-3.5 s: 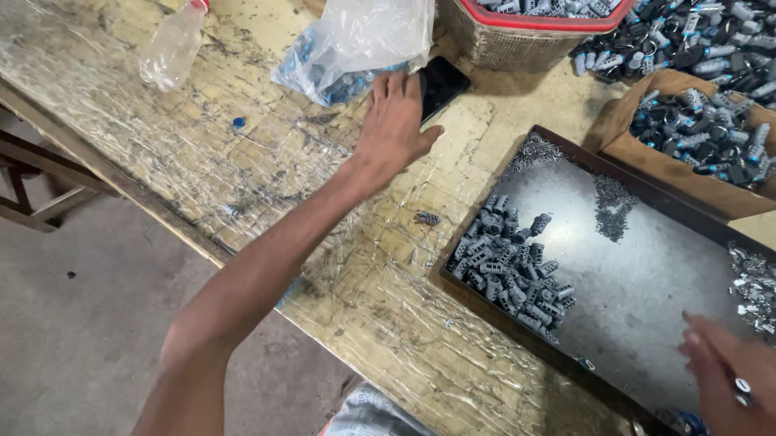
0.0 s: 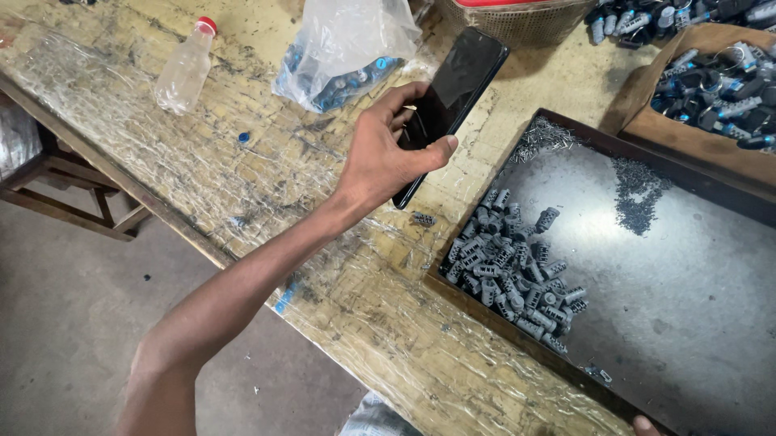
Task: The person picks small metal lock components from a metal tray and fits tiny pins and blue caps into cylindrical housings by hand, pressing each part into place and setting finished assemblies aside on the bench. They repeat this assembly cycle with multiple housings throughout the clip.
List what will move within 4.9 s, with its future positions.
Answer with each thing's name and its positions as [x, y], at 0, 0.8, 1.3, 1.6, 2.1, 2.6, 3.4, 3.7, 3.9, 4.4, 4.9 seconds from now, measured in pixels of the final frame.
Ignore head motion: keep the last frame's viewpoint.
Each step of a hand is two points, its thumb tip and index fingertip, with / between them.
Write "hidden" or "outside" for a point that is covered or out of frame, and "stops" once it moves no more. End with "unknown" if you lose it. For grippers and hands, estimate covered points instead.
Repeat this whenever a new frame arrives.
black smartphone: [451, 111] [488, 120] [487, 125] [473, 122] [399, 136] [384, 142] [393, 145] stops
left hand: [447, 148]/[427, 90] [480, 190]/[447, 89] [475, 195]/[424, 91] [461, 184]/[415, 91] [411, 161]/[377, 128] [397, 169]/[366, 136] outside [533, 433]/[532, 435] [532, 429]/[524, 435] outside outside

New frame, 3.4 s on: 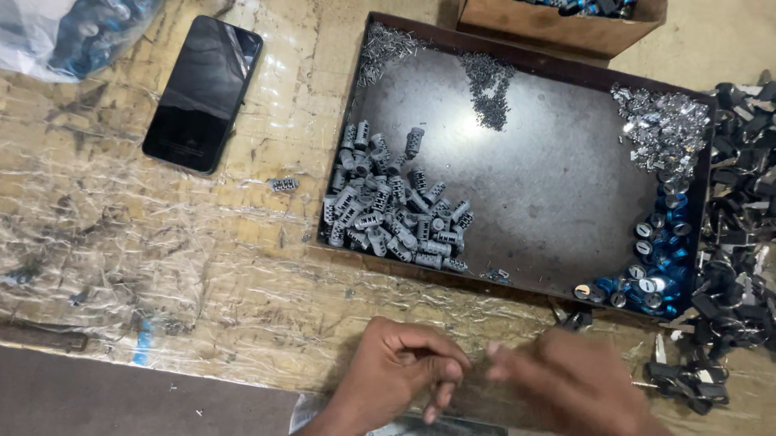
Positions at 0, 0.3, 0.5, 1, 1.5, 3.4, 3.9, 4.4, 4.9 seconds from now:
tiny metal lock plate: hidden hidden hidden [487, 371] [501, 386] hidden hidden hidden hidden
left hand: [459, 366]/[465, 369] [451, 342]/[452, 345] [450, 339]/[445, 347] [469, 366]/[474, 371] [493, 385]/[492, 390] unknown
right hand: [513, 355]/[496, 338] [529, 237]/[527, 217] [513, 212]/[514, 203] [512, 384]/[501, 379] [515, 390]/[506, 375] [418, 170]/[425, 165] unknown

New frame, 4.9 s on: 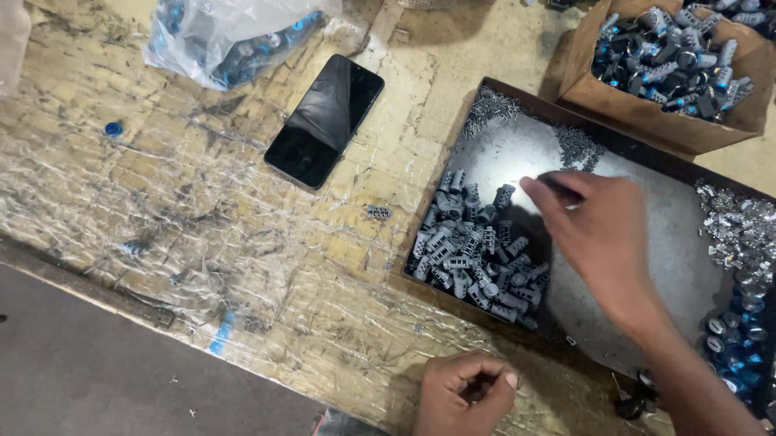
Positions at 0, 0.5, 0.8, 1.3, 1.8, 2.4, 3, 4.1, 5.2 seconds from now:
grey cylindrical lock housing: [503, 196] [584, 350] outside outside outside outside [471, 393] [472, 408] outside
tiny metal lock plate: hidden [516, 394] outside outside hidden hidden hidden hidden hidden
left hand: [510, 377]/[508, 387] [508, 385]/[511, 401] [538, 425]/outside outside outside outside [470, 384]/[471, 380] [468, 400]/[467, 394] outside
right hand: [532, 188]/[539, 191] [584, 358]/[581, 330] outside/[567, 431] outside outside outside [722, 350]/[724, 341] [695, 265]/[706, 262] outside

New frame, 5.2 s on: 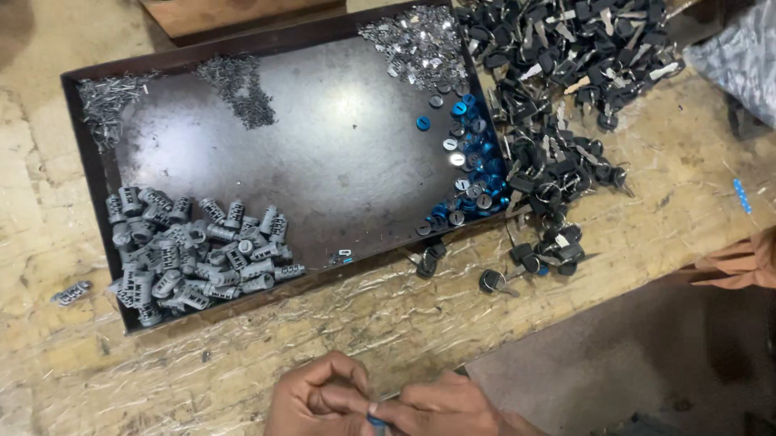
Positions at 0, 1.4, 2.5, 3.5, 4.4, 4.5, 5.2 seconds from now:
grey cylindrical lock housing: [375, 423] [356, 373] hidden hidden hidden hidden hidden
blue lock cap: [377, 421] [359, 369] hidden hidden hidden hidden hidden
black-headed keys on ring: [493, 282] [403, 342] hidden hidden hidden hidden hidden
left hand: [369, 413]/[365, 394] [355, 377]/[369, 360] [339, 319]/[347, 314] [343, 303]/[358, 313] [344, 303]/[359, 310] [357, 310]/[373, 313] [347, 322]/[346, 329]
right hand: [397, 424]/[391, 404] [409, 343]/[413, 335] unknown

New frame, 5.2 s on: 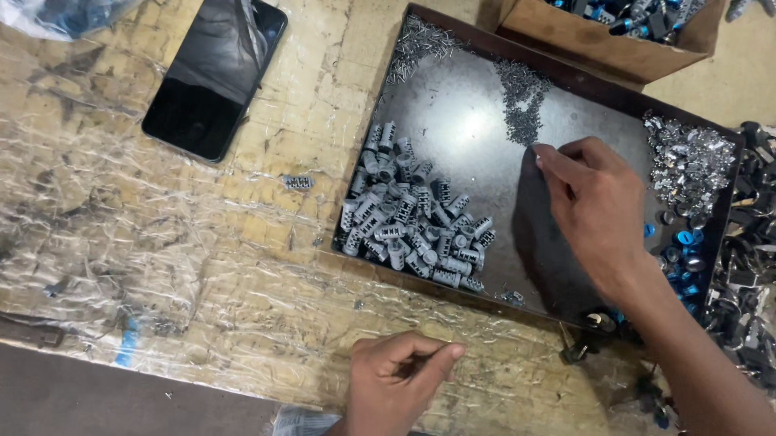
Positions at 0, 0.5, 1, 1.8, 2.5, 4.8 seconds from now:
tiny metal lock plate: hidden hidden [426, 365] [510, 424] hidden hidden
left hand: [455, 348]/[451, 353] [442, 379]/[440, 390] [430, 364]/[437, 374] [505, 432]/[500, 431] [479, 381]/[469, 386] [473, 368]/[483, 370]
right hand: [544, 169]/[536, 152] [555, 211]/[552, 194] [542, 229]/[540, 220] [524, 423]/[511, 416] [542, 343]/[538, 331] [468, 330]/[462, 330]

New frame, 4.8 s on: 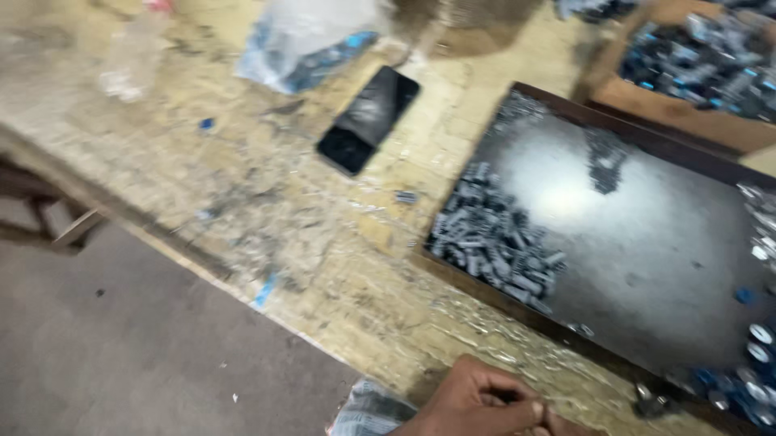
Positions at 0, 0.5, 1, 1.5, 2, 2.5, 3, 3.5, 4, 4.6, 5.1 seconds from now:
grey cylindrical lock housing: hidden hidden [508, 183] [552, 399] [543, 431] outside outside [556, 434] [523, 419] [527, 421] outside
blue lock cap: [743, 296] [743, 296] [743, 296] [743, 296] [743, 296] [743, 296] [743, 296] [743, 296] [743, 296] [743, 296] outside
tiny metal lock plate: hidden hidden hidden [526, 384] [536, 415] [548, 435] hidden hidden hidden hidden hidden
left hand: [539, 416]/[551, 423] [505, 382]/[517, 382] [497, 371]/[492, 378] [511, 375]/[517, 388] [533, 408]/[530, 420] [536, 431]/[522, 435] [531, 433]/outside [553, 430]/[550, 414] [518, 404]/[519, 402] [529, 408]/[525, 403] outside
right hand: [540, 408]/[534, 408] [534, 415]/[530, 384] [501, 190]/[514, 172] [556, 400]/[558, 369] outside/[566, 424] outside outside outside/[560, 426] [695, 374]/[715, 366] [704, 342]/[731, 329] outside

